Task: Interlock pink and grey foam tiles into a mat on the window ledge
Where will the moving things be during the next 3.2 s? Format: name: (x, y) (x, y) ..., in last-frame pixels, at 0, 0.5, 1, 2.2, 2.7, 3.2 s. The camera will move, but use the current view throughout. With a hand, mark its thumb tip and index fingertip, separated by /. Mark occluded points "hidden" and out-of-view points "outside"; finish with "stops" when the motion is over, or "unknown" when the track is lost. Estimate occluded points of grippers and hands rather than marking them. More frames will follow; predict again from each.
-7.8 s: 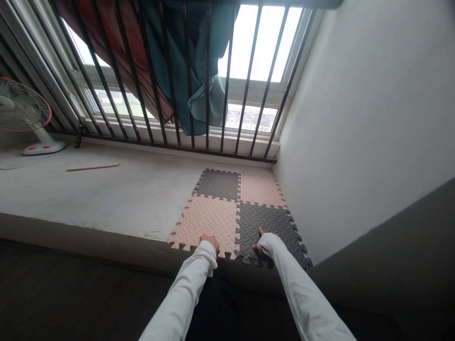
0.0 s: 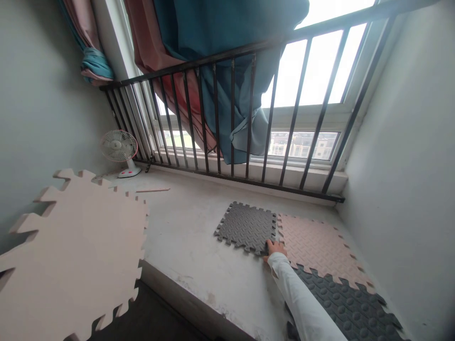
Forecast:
pink foam tile: hidden (160, 238) (193, 247) stops
grey foam tile: (247, 227) (205, 247) (222, 263) hidden hidden hidden
pink foam tile: (318, 246) (318, 246) (318, 246) (318, 246) (318, 248) (326, 241)
right hand: (266, 258)/(267, 244) (216, 285)/(218, 269) (283, 315)/(279, 293) outside outside/(356, 339) outside/(354, 338)

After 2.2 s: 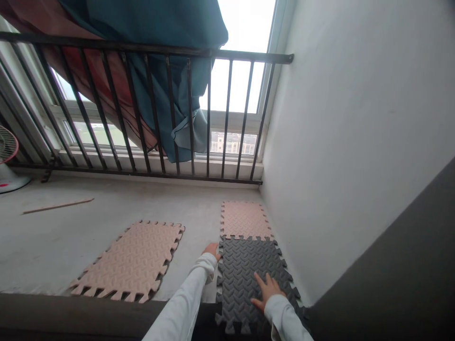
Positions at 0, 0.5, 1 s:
left hand: (218, 255)/(218, 245) (231, 238)/(227, 234) (230, 219)/(229, 216)
right hand: (254, 306)/(255, 275) (260, 301)/(262, 267) (260, 303)/(262, 267)

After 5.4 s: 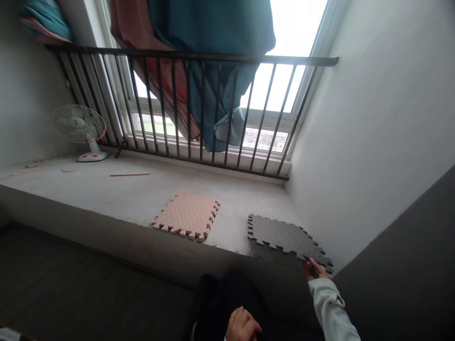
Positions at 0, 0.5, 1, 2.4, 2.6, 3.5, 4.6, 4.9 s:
grey foam tile: (286, 239) (207, 190) (188, 212) (191, 212) (192, 211) (293, 238) stops
right hand: (306, 254)/(310, 258) (218, 210)/(221, 212) (225, 269)/(221, 262) (253, 280)/(247, 271) (253, 280)/(247, 271) unknown

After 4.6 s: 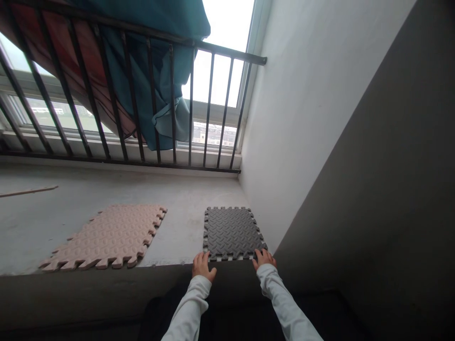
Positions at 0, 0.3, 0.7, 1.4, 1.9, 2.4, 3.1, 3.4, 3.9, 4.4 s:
pink foam tile: (110, 236) (110, 236) (114, 233) (153, 232) (194, 237) (189, 235) (178, 231) stops
left hand: (210, 268)/(207, 252) (211, 269)/(209, 251) (159, 254)/(157, 245) (185, 243)/(188, 235) (229, 259)/(228, 256) (225, 258)/(226, 249) (210, 248)/(211, 241) (208, 247)/(208, 241) (206, 248)/(206, 242) (203, 254)/(205, 246)
right hand: (255, 261)/(255, 250) (252, 258)/(253, 246) (243, 252)/(248, 245) stops

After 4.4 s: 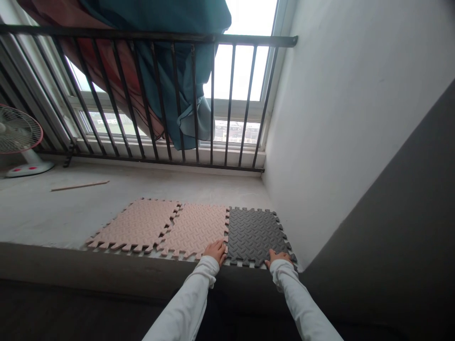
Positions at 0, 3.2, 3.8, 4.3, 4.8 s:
pink foam tile: (138, 224) (149, 217) (252, 218) (250, 210) (249, 197)
left hand: (224, 256)/(226, 247) (164, 228)/(162, 228) (227, 255)/(218, 236) (213, 255)/(203, 236) (212, 260)/(203, 239)
right hand: (267, 261)/(273, 254) (266, 261)/(269, 248) (277, 258)/(279, 247) (245, 234)/(257, 226) (245, 209)/(256, 207)

